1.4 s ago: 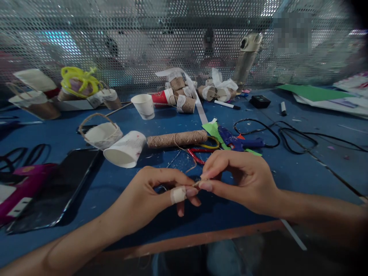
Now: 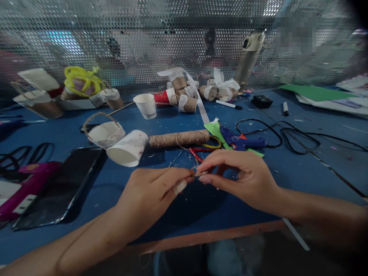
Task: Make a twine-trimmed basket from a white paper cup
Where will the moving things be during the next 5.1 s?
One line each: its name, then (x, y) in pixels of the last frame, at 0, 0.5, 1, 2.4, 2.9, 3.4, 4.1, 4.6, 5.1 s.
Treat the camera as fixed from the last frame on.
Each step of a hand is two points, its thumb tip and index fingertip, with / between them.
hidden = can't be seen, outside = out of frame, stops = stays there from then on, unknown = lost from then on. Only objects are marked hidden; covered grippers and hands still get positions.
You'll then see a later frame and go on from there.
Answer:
short piece of twisted jute twine: (197, 174) (197, 171) (196, 171) (185, 154) (197, 178) (198, 173) (198, 169) (196, 176) (194, 169)
left hand: (186, 179)/(192, 177) (184, 176)/(190, 175) (182, 176)/(193, 175) (186, 160)/(189, 170) (197, 185)/(196, 192) (192, 180)/(198, 189) (187, 175)/(193, 182) (190, 180)/(197, 188) (184, 175)/(189, 170)
right hand: (201, 181)/(199, 178) (212, 157)/(205, 161) (202, 170)/(213, 171) (201, 181)/(206, 183) (200, 184)/(197, 181) (205, 175)/(206, 177) (207, 165)/(206, 159) (203, 178)/(204, 178) (201, 170)/(204, 171)

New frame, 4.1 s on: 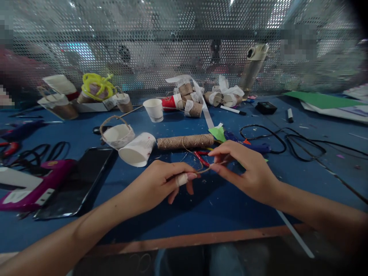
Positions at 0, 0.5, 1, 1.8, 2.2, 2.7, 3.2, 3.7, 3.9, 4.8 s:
short piece of twisted jute twine: (204, 170) (202, 177) (200, 170) (200, 165) (200, 172) (199, 169) (200, 172) (199, 192) (199, 189) (205, 178)
left hand: (193, 176)/(199, 183) (196, 180)/(202, 188) (191, 175)/(194, 172) (189, 173)/(194, 166) (193, 182)/(198, 172) (185, 174)/(191, 170) (196, 175)/(200, 179) (197, 211)/(191, 210) (195, 213)/(186, 210) (198, 191)/(200, 198)
right hand: (212, 167)/(211, 161) (209, 179)/(209, 179) (207, 172)/(209, 173) (210, 167)/(206, 167) (208, 175)/(205, 176) (208, 172)/(203, 175) (210, 174)/(205, 174) (211, 185)/(206, 190) (211, 182)/(208, 189) (212, 177)/(222, 189)

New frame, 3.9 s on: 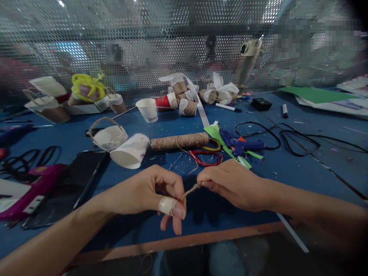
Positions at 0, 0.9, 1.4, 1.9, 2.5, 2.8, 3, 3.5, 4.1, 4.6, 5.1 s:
short piece of twisted jute twine: (191, 190) (198, 179) (196, 188) (199, 184) (196, 163) (197, 174) (201, 185) (199, 192) (195, 190) (195, 183) (195, 179)
left hand: (187, 216)/(178, 213) (191, 192)/(193, 199) (192, 196)/(195, 198) (190, 187)/(191, 195) (182, 172)/(187, 174) (185, 179)/(187, 184) (189, 189)/(193, 193) (192, 190)/(195, 198) (182, 207)/(190, 207) (185, 196)/(182, 199) (189, 198)/(186, 199)
right hand: (204, 183)/(202, 190) (205, 178)/(215, 189) (200, 186)/(207, 199) (208, 181)/(215, 202) (208, 167)/(210, 186) (209, 177)/(205, 193) (212, 193)/(211, 208) (212, 218)/(212, 210) (209, 196)/(208, 202) (207, 186)/(210, 197) (206, 178)/(208, 189)

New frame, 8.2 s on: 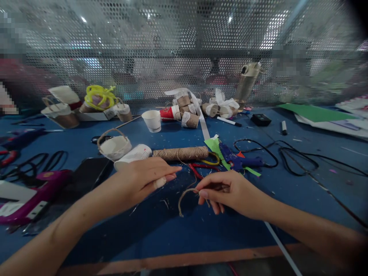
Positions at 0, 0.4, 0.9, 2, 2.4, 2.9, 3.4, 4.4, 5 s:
white paper cup with pink print: (135, 156) (135, 163) (144, 171) (179, 201) (187, 204) (182, 192) (182, 183) (162, 160) (178, 194)
red and yellow handled scissors: (201, 164) (201, 164) (201, 164) (201, 164) (201, 164) (201, 164) (202, 165) (226, 177) (218, 182)
left hand: (166, 178)/(178, 172) (125, 163)/(148, 157) (134, 161)/(155, 157) (171, 189)/(190, 182) (186, 232)/(197, 177) (186, 216)/(193, 169) (188, 206)/(188, 169) (173, 174)/(168, 148) (182, 230)/(191, 180)
right hand: (198, 195)/(196, 196) (200, 189)/(197, 189) (202, 194)/(189, 189) (195, 207)/(187, 187) (200, 187)/(196, 183) (210, 176)/(198, 173) (217, 169)/(203, 166) (224, 183)/(227, 178) (218, 187)/(213, 177)

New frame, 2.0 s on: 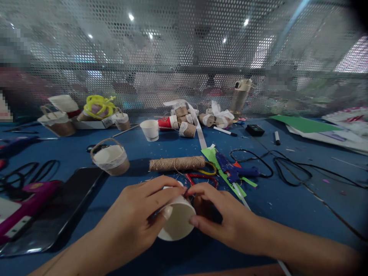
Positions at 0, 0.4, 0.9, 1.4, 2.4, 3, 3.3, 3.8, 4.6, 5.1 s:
white paper cup with pink print: (175, 215) (184, 218) (179, 204) (179, 195) (160, 170) (175, 206) (156, 171) (182, 202) (188, 208) (189, 209)
red and yellow handled scissors: (199, 176) (199, 176) (199, 176) (200, 175) (223, 189) (216, 193) (221, 192) (211, 173) (209, 178) (208, 178)
left hand: (167, 202)/(187, 193) (183, 250)/(194, 189) (182, 231)/(190, 180) (185, 219)/(186, 180) (170, 185)/(166, 158) (178, 247)/(189, 192) (164, 184)/(163, 164) (189, 222)/(189, 180) (174, 196)/(191, 178) (178, 203)/(196, 186)
right hand: (192, 221)/(185, 199) (197, 199)/(193, 195) (208, 187)/(195, 183) (214, 179)/(200, 176) (222, 194)/(224, 189) (216, 199)/(211, 188) (221, 198)/(220, 187) (200, 193)/(212, 173) (200, 193)/(209, 171) (200, 193)/(208, 173)

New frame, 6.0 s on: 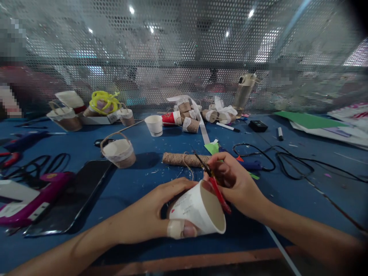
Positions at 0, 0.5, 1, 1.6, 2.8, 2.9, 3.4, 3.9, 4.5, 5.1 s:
white paper cup with pink print: (198, 210) (189, 196) (191, 203) (193, 204) (197, 216) (197, 215) (193, 207) (194, 212) (195, 217) (195, 220)
red and yellow handled scissors: (211, 176) (219, 173) (225, 173) (216, 185) (213, 186) (212, 185) (205, 178) (209, 181) (208, 185) (209, 185)
left hand: (200, 236)/(207, 197) (193, 230)/(196, 179) (197, 239)/(197, 179) (195, 227)/(198, 180) (190, 217)/(201, 193) (189, 217)/(201, 193) (184, 216)/(193, 184) (185, 218)/(196, 191) (190, 224)/(200, 194) (193, 235)/(200, 196)
right hand: (203, 188)/(210, 167) (212, 185)/(202, 174) (212, 183)/(205, 179) (219, 189)/(206, 174) (215, 175)/(204, 168) (214, 175)/(204, 168) (202, 164)/(199, 161) (206, 168)/(207, 168) (200, 172)/(206, 170) (200, 175)/(208, 175)

